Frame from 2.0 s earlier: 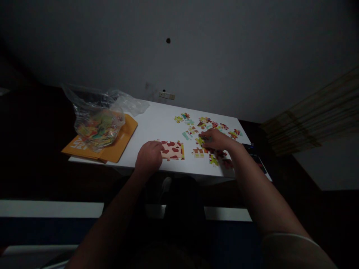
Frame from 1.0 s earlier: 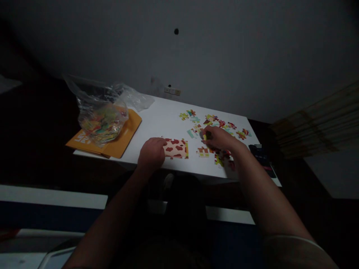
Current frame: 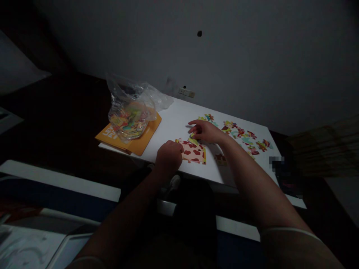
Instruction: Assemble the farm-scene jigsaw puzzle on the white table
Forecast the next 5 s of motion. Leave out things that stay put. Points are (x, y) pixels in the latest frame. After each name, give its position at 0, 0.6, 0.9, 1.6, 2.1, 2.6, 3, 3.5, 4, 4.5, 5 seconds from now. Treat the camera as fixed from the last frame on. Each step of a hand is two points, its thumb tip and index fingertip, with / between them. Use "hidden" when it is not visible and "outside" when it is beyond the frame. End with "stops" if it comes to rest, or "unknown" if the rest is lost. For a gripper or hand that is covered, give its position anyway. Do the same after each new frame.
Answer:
right hand: (193, 138)/(187, 126) (190, 138)/(180, 130) (190, 137)/(185, 132) (242, 164)/(237, 161) (235, 164)/(230, 162) (230, 164)/(225, 162) (223, 165)/(219, 161) (227, 163)/(225, 157) (231, 164)/(226, 164) (230, 165)/(227, 171) (230, 166)/(229, 175)

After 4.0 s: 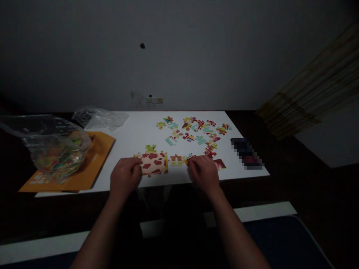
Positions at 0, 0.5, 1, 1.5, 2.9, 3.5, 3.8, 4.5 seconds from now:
right hand: (192, 162)/(189, 163) (192, 163)/(191, 170) (191, 164)/(194, 173) (191, 164)/(194, 174) (207, 175)/(205, 165) stops

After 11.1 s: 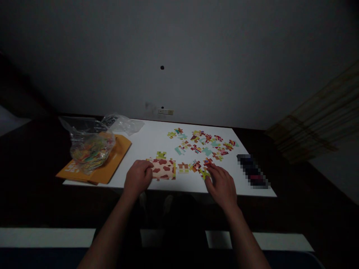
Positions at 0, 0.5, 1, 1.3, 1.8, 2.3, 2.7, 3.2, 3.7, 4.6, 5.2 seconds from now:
right hand: (209, 177)/(206, 168) (209, 177)/(206, 168) (209, 177)/(207, 168) (209, 177)/(206, 168) (211, 174)/(209, 166) (214, 164)/(213, 160) (227, 164)/(220, 163) (239, 164)/(234, 175) (232, 164)/(231, 175) (213, 154)/(217, 149) (220, 143)/(222, 144)

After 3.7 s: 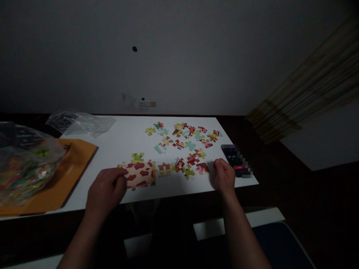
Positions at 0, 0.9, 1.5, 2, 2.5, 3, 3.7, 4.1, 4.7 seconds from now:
left hand: (122, 176)/(126, 173) (122, 176)/(126, 174) (122, 176)/(126, 174) (122, 177)/(126, 174) (121, 176)/(127, 174) (121, 176)/(127, 174) (121, 177)/(129, 175) (146, 143)/(143, 135) (150, 137)/(148, 132)
right hand: (216, 160)/(215, 171) (196, 149)/(201, 143) (203, 136)/(206, 136) (202, 137)/(204, 135) (201, 138)/(204, 135) (203, 137)/(206, 132) (200, 139)/(201, 138) stops

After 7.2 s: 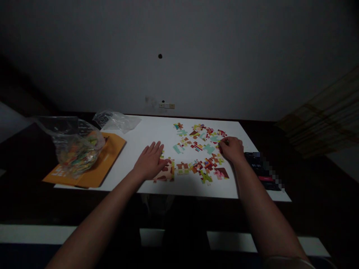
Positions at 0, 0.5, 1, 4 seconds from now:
left hand: (166, 159)/(163, 146) (185, 143)/(188, 137) (185, 147)/(187, 141) (157, 205)/(161, 186)

